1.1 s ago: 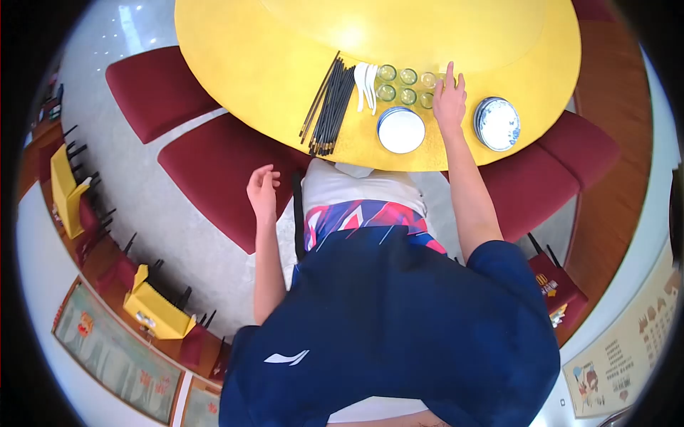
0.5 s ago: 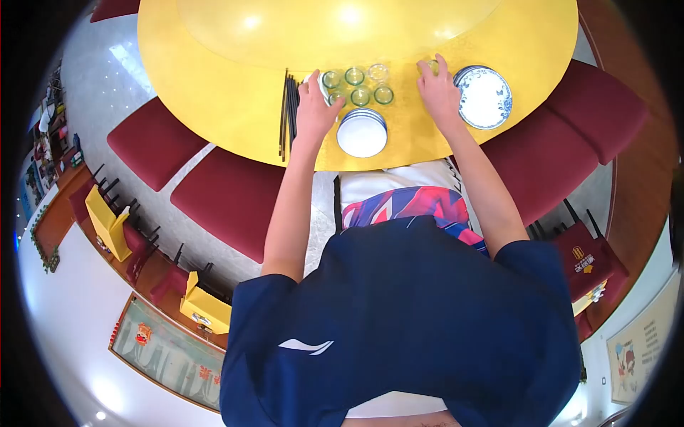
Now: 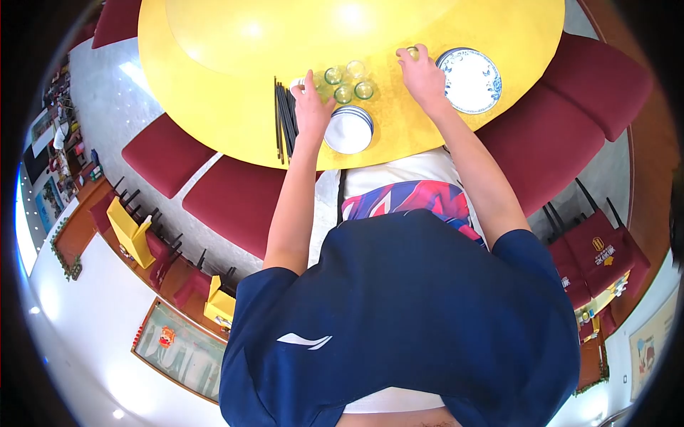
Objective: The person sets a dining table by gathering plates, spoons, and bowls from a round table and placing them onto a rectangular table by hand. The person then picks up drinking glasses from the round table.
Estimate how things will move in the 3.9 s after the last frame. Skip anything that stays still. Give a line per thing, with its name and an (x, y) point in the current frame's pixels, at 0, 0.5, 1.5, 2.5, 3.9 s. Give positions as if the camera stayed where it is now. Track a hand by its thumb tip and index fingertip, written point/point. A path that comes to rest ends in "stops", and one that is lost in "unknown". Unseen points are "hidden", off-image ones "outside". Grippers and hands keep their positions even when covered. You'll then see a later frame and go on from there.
pair of clear drinking glasses: (413, 56) (432, 132) (382, 177) (357, 204) (352, 307)
pair of clear drinking glasses: (320, 88) (318, 84) (347, 209) (345, 208) (359, 314)
left hand: (332, 99)/(308, 74) (331, 93)/(313, 75) (333, 214)/(336, 189) (333, 206)/(343, 190) (345, 330)/(344, 320)
right hand: (401, 64)/(402, 53) (436, 117)/(434, 104) (388, 161)/(384, 145) (354, 201)/(353, 181) (338, 305)/(336, 299)

